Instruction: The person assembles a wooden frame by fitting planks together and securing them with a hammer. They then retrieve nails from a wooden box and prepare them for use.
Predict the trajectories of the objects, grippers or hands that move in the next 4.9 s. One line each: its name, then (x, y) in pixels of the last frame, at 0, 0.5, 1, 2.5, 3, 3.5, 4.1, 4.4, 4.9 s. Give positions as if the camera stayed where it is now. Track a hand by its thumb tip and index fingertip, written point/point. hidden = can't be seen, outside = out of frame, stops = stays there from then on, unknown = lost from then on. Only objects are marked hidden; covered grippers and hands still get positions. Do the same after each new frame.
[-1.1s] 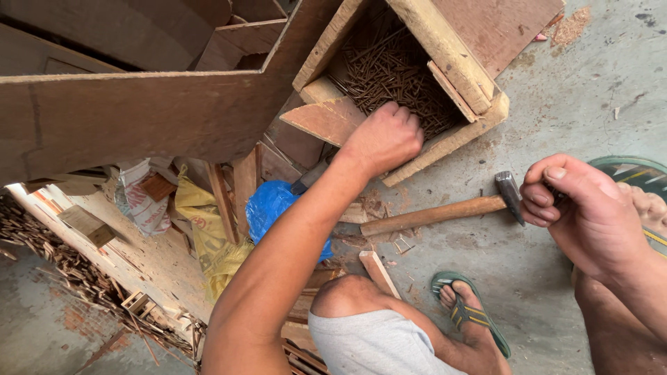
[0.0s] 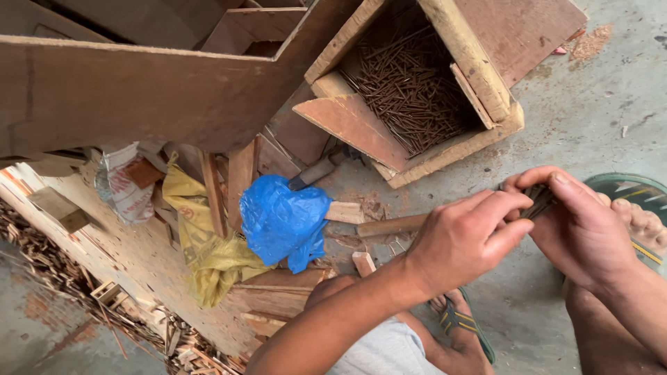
bunch of rusty nails: (536, 200) (563, 216) (573, 217) (573, 218) (575, 218) (582, 220) (583, 222) (583, 222) (520, 217)
left hand: (526, 222)/(525, 202) (400, 126)/(398, 129) (400, 124)/(395, 123) (392, 129)/(393, 130) (398, 130)/(395, 132) (394, 132)/(390, 134) (394, 134)/(390, 135) (393, 137)/(394, 133) (497, 234)/(504, 229)
right hand: (556, 180)/(526, 186) (550, 186)/(528, 186) (559, 187)/(543, 189) (558, 188)/(540, 185) (562, 187)/(544, 187) (567, 187)/(549, 186) (570, 189)/(551, 188) (569, 190)/(551, 187) (530, 191)/(505, 200)

